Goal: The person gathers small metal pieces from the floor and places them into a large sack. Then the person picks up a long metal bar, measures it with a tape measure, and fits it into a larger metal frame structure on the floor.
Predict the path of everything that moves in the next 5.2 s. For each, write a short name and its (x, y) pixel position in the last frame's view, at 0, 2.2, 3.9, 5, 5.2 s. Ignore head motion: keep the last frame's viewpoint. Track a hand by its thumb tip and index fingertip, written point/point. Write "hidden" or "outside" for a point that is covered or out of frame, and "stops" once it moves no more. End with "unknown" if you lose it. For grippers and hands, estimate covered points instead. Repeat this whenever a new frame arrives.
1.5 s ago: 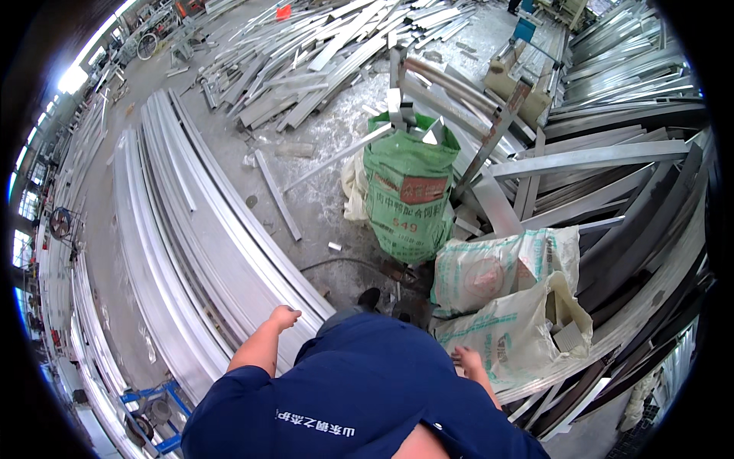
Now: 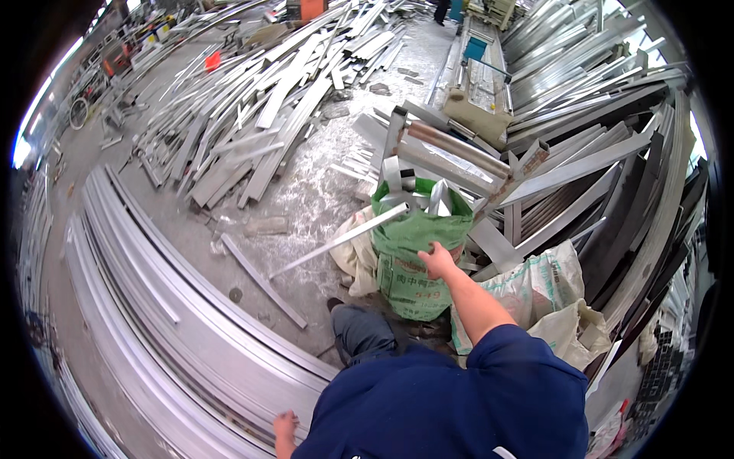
long square aluminum tube: (339, 240) outside (308, 437) (219, 323) (202, 288)
left hand: (289, 411)/(292, 414) (306, 238)/(303, 232) (400, 427)/(407, 430) (237, 341)/(215, 350) (212, 305)/(205, 308)
right hand: (419, 253)/(431, 243) outside unknown

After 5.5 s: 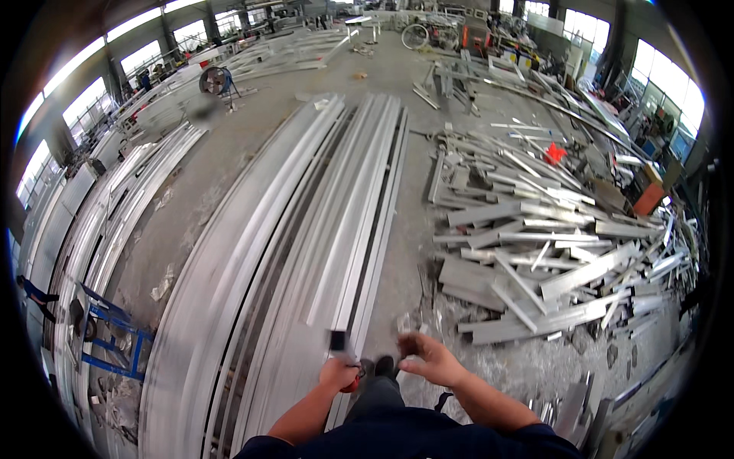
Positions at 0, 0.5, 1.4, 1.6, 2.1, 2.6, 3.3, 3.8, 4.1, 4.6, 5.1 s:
long square aluminum tube: (345, 353) (372, 237) (407, 100) (414, 92) (414, 73) (404, 44) (419, 41) (429, 42) (434, 39) (420, 33) (431, 38)
red tape measure: hidden (407, 167) (418, 72) (421, 56) (434, 54) (437, 31) (436, 34) (435, 28) (432, 19) (439, 20) (436, 30)
left hand: (358, 367)/(354, 362) (408, 230)/(407, 228) (421, 112)/(414, 108) (423, 94)/(423, 97) (427, 77)/(426, 79) (408, 45)/(407, 45) (430, 46)/(431, 46) (435, 46)/(433, 45) (435, 42)/(434, 42) (421, 32)/(424, 36) (430, 39)/(436, 41)
right hand: (400, 364)/(399, 342) (444, 233)/(428, 236) (419, 107)/(421, 107) (426, 96)/(429, 90) (423, 80)/(426, 83) (446, 67)/(442, 69) (433, 43)/(432, 46) (435, 44)/(435, 48) (439, 49)/(440, 51) (448, 51)/(448, 53) (436, 34)/(436, 36)

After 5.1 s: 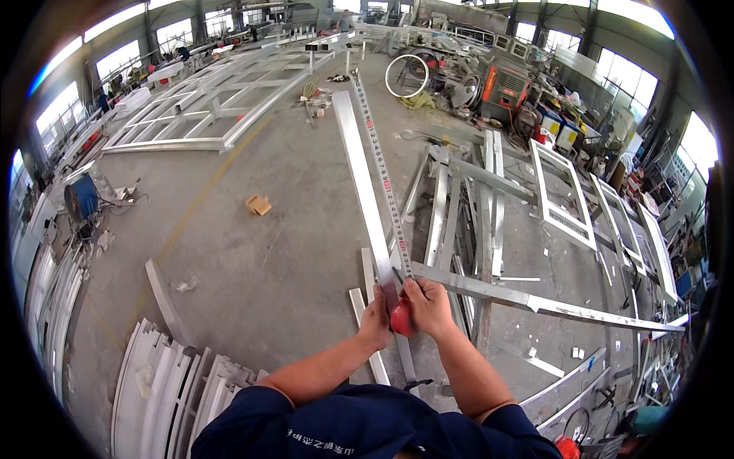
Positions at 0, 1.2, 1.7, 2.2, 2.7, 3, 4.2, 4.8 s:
long square aluminum tube: (382, 264) (376, 271) (360, 285) (284, 358) (281, 350) (278, 352) (300, 346) (442, 325)
red tape measure: (403, 319) (392, 324) (405, 340) (488, 428) (466, 426) (464, 426) outside outside
left hand: (372, 286)/(401, 287) (370, 292)/(400, 292) (347, 277)/(374, 289) (203, 253)/(201, 251) (194, 239)/(208, 252) (188, 242)/(206, 259) (262, 242)/(269, 257) (437, 250)/(450, 272)
right hand: (407, 281)/(404, 296) (394, 289)/(397, 301) (399, 308)/(402, 318) (471, 409)/(475, 413) (454, 408)/(457, 412) (453, 408)/(458, 412) (442, 447)/(443, 452) outside

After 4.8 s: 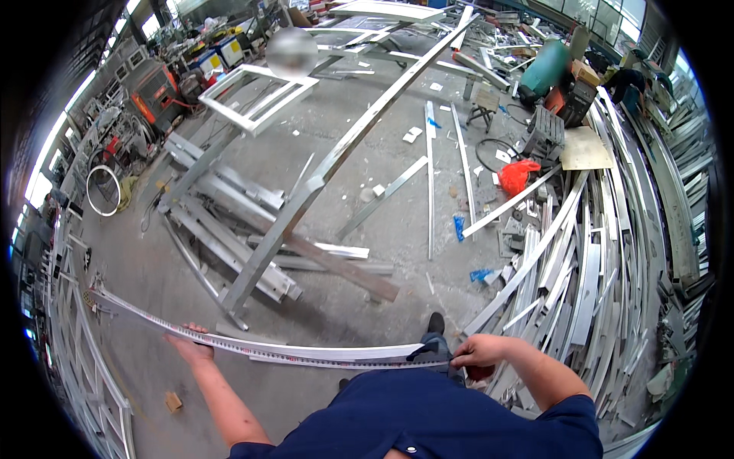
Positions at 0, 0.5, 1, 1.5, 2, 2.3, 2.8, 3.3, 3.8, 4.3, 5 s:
long square aluminum tube: (241, 347) (250, 179) (334, 162) (317, 113) (300, 118) (300, 112) (290, 102) (299, 102) (296, 87) (278, 78) (262, 79)
red tape measure: (478, 371) (523, 268) (518, 229) (491, 167) (434, 95) (417, 85) (375, 55) (333, 48) (291, 79) (281, 76) (281, 76)
left hand: (162, 334)/(185, 328) (243, 158)/(252, 187) (331, 164)/(336, 187) (315, 109)/(321, 127) (304, 117)/(306, 128) (306, 110)/(311, 119) (295, 98)/(300, 107) (308, 95)/(312, 101) (309, 72)/(312, 75) (291, 67)/(291, 72) (282, 79)/(282, 84)
right hand: (453, 365)/(456, 365) (509, 250)/(507, 262) (509, 213)/(510, 222) (480, 161)/(485, 164) (424, 89)/(427, 95) (409, 80)/(410, 85) (365, 52)/(371, 56) (323, 49)/(328, 49) (284, 81)/(285, 81) (281, 70)/(285, 76) (264, 83)/(267, 84)

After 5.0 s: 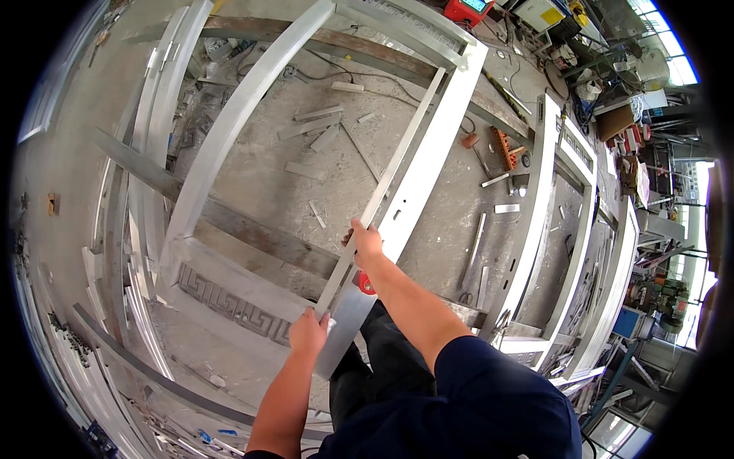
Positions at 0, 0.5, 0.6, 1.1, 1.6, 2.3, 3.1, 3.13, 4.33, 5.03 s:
long square aluminum tube: (376, 201) (375, 201) (378, 203) (367, 217) (375, 197) (272, 137) (250, 138) (250, 139) (344, 197) (540, 278)
left hand: (327, 315)/(311, 317) (330, 291)/(320, 290) (328, 288)/(323, 286) (333, 285)/(331, 281) (330, 286)/(326, 283) (239, 239)/(228, 251) (221, 207)/(213, 211) (221, 206)/(213, 211) (331, 374)/(322, 370) (433, 354)/(426, 341)
right hand: (353, 220)/(354, 226) (373, 209)/(386, 209) (388, 201)/(402, 188) unknown

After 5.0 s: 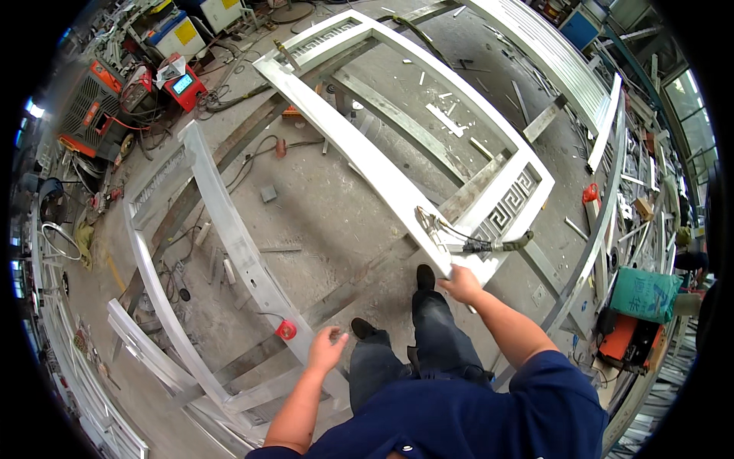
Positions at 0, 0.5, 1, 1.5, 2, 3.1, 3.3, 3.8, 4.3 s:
long square aluminum tube: (376, 170) (392, 138) (386, 144) (394, 159) (393, 157) (389, 163) (388, 162) (392, 147) (449, 107)
left hand: (348, 337)/(340, 331) (382, 343)/(370, 344) (349, 335)/(338, 337) (338, 326)/(332, 328) (352, 325)/(346, 328) (348, 320)/(342, 322) (349, 317)/(343, 320) (355, 175)/(341, 190) (368, 157)/(353, 181)
right hand: (439, 282)/(450, 274) (446, 205)/(453, 202) (432, 203)/(438, 200) (426, 201)/(430, 200) (425, 201)/(429, 199) (425, 207)/(423, 207) (419, 208)/(423, 207) (441, 195)/(446, 193) (490, 163)/(496, 164)

